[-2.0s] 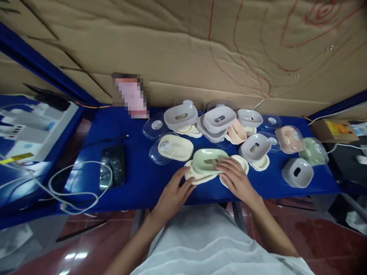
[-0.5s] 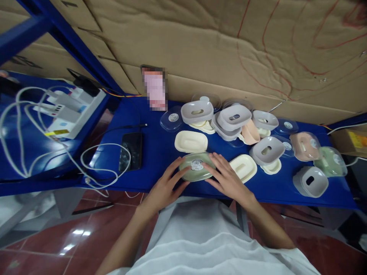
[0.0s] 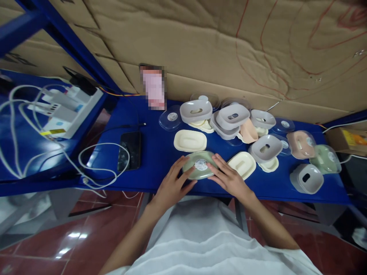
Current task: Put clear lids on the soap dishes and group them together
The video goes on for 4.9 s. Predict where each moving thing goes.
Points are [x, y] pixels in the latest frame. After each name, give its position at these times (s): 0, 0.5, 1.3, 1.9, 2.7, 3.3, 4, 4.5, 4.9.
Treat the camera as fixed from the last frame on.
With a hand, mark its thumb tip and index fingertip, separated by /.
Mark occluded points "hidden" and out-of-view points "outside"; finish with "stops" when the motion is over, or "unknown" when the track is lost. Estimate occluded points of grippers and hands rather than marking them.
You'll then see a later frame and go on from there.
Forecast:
green soap dish: [199, 166] [201, 166] [157, 161] stops
large clear lid: [200, 164] [202, 165] [157, 159] stops
large grey soap dish: [196, 111] [196, 111] [196, 111] [204, 157] [201, 168] [200, 167] stops
large clear lid: [171, 118] [171, 118] [171, 118] [171, 118] [172, 118] [174, 135] [200, 164] stops
large cream soap dish base: [190, 141] [190, 141] [198, 154] [195, 172] hidden hidden hidden hidden hidden
left hand: [193, 179]/[196, 168] [195, 179]/[199, 167] [187, 179]/[197, 170] [190, 179]/[195, 171] [192, 180]/[196, 175] [192, 182]/[196, 176] [192, 179]/[195, 167] [193, 180]/[194, 167] [165, 173]/[165, 163]
right hand: [212, 177]/[207, 164] [213, 178]/[210, 167] [207, 164]/[200, 157] [212, 170]/[205, 166] [188, 132]/[172, 120] [180, 146]/[172, 127] [206, 181]/[197, 166] [207, 181]/[196, 169] [207, 180]/[199, 166]

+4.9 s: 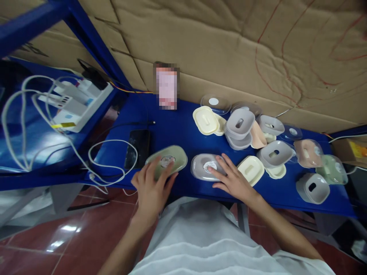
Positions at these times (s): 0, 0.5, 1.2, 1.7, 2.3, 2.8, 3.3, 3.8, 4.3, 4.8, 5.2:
green soap dish: [167, 162] [171, 128] stops
large clear lid: [167, 160] [171, 126] stops
large grey soap dish: [208, 167] [182, 158] [169, 153] stops
large clear lid: [208, 166] [181, 156] [169, 152] stops
grey soap dish: [240, 122] [240, 122] [240, 122] [240, 122] [227, 127] [207, 172] [202, 173] [204, 173] [202, 176] stops
clear lid: [215, 103] [215, 103] [215, 103] [215, 103] [215, 103] [215, 103] [215, 103] [213, 111] [208, 119] [201, 173] [201, 174]
cream soap dish base: [205, 120] [205, 120] [205, 166] [204, 173] [206, 172] hidden hidden hidden hidden hidden hidden
cream soap dish base: [220, 127] [220, 127] [220, 127] [208, 138] [206, 148] stops
left hand: [174, 174]/[174, 163] [179, 168]/[183, 159] [196, 183]/[205, 175] [196, 186]/[202, 177] [199, 185]/[204, 176] unknown
right hand: [214, 183]/[207, 168] [189, 171]/[187, 146] [225, 159]/[222, 155] [210, 149]/[206, 148] [221, 147]/[216, 138] [225, 188]/[214, 182] [217, 172]/[209, 163] [215, 118]/[216, 110] [209, 134]/[208, 116] [204, 191]/[197, 175] [204, 191]/[196, 178]

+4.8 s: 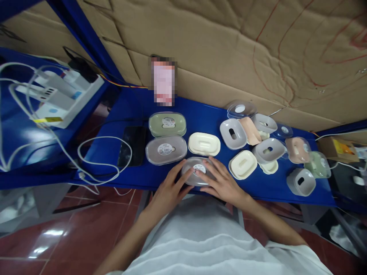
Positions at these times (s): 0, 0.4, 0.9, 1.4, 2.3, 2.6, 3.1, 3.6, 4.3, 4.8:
grey soap dish: [198, 172] [198, 173] [211, 126] [202, 110] stops
clear lid: [198, 170] [199, 171] [212, 122] [202, 106] stops
grey soap dish: [233, 134] [233, 134] [233, 134] [233, 132] [208, 168] [209, 169] [209, 167] [204, 165] [206, 163] [205, 156]
clear lid: hidden hidden hidden hidden [237, 136] [237, 136] [221, 159] [204, 164] [207, 161] [207, 155]
cream soap dish base: [204, 144] [204, 144] [204, 144] [206, 160] [208, 180] hidden hidden hidden hidden hidden
left hand: [190, 184]/[193, 169] [190, 185]/[194, 170] [203, 178]/[210, 165] [201, 173]/[208, 166] [199, 181]/[204, 175] [198, 182]/[204, 175] [198, 180]/[204, 171] [198, 177]/[201, 164] [199, 176]/[200, 164] [200, 172]/[201, 159]
right hand: [201, 188]/[195, 171] [202, 187]/[194, 175] [213, 138]/[212, 120] [222, 136]/[221, 126] [211, 188]/[204, 181] [229, 165]/[223, 156] [238, 145]/[225, 147] [204, 181]/[200, 162] [206, 176]/[200, 162] [207, 167]/[202, 153]

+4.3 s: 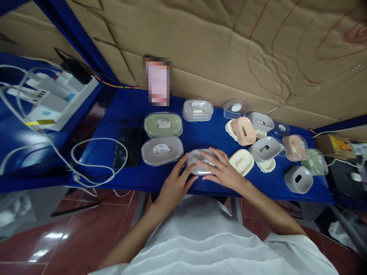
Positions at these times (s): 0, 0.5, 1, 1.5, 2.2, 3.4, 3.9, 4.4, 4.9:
grey soap dish: [202, 163] [202, 156] [204, 131] stops
clear lid: [204, 160] [203, 155] [205, 129] stops
peach soap dish: [244, 131] [244, 131] [244, 131] [243, 128] [204, 162] [208, 162] [208, 163] [209, 168] [205, 169]
clear lid: [237, 108] [237, 108] [237, 108] [237, 108] [237, 108] [236, 109] [230, 162] [211, 169] [207, 169]
cream soap dish base: [241, 163] [241, 163] [240, 162] [202, 163] hidden hidden hidden hidden hidden
left hand: [196, 176]/[196, 164] [197, 172]/[198, 159] [216, 186]/[222, 177] [195, 179]/[200, 176] [191, 175]/[201, 169] [198, 176]/[204, 169] [197, 176]/[203, 164] [199, 180]/[206, 164] [197, 180]/[201, 167]
right hand: [203, 176]/[196, 162] [204, 167]/[198, 153] [235, 160]/[236, 150] [241, 137]/[243, 131] [212, 177]/[203, 170] [251, 108]/[250, 102] [236, 169]/[233, 163] [212, 190]/[208, 179] [211, 186]/[205, 174]

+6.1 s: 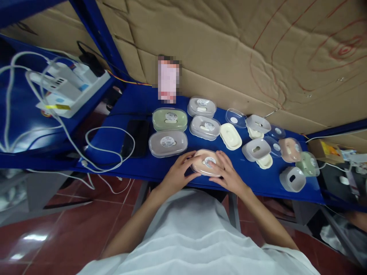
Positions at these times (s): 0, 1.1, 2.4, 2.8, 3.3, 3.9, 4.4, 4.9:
peach soap dish: [207, 163] [208, 102] stops
clear lid: [208, 162] [210, 99] stops
grey soap dish: [256, 150] [256, 150] [256, 150] [256, 150] [258, 155] [213, 160] [207, 163] [210, 165]
clear lid: [236, 118] hidden [239, 144] [225, 138] [225, 138] [225, 138] [225, 138] [233, 144]
cream soap dish base: [231, 136] [231, 136] [226, 149] [225, 167] [225, 164] [211, 174] hidden hidden
left hand: [199, 173]/[201, 156] [196, 169]/[200, 158] [216, 168]/[227, 163] [216, 181]/[224, 177] [217, 178]/[219, 177] [204, 177]/[215, 168] [200, 174]/[204, 168] [201, 176]/[205, 163]
right hand: [211, 178]/[208, 163] [216, 116]/[218, 97] [253, 147]/[247, 139] [254, 137]/[249, 127] [264, 167]/[256, 159] [215, 178]/[207, 171] [242, 165]/[244, 154] [234, 157]/[239, 145]

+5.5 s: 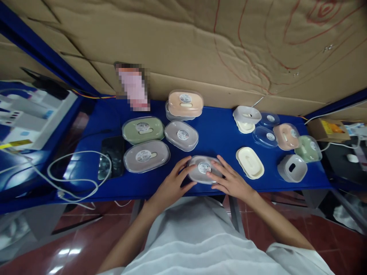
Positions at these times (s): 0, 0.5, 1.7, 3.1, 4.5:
grey soap dish: [204, 170] [216, 151] [215, 114] stops
clear lid: [204, 168] [217, 149] [215, 110] stops
grey soap dish: [247, 115] [247, 115] [248, 116] [205, 171] [202, 172]
clear lid: [267, 137] [267, 137] [267, 137] [251, 150] [205, 170]
cream soap dish base: [250, 163] [250, 163] [204, 173] hidden hidden
left hand: [195, 182]/[197, 166] [196, 181]/[199, 164] [195, 185]/[204, 179] [197, 183]/[203, 173] [199, 189]/[197, 162]
right hand: [212, 186]/[206, 174] [221, 166]/[220, 152] [252, 122]/[249, 116] [252, 156]/[258, 145] [205, 185]/[198, 176]

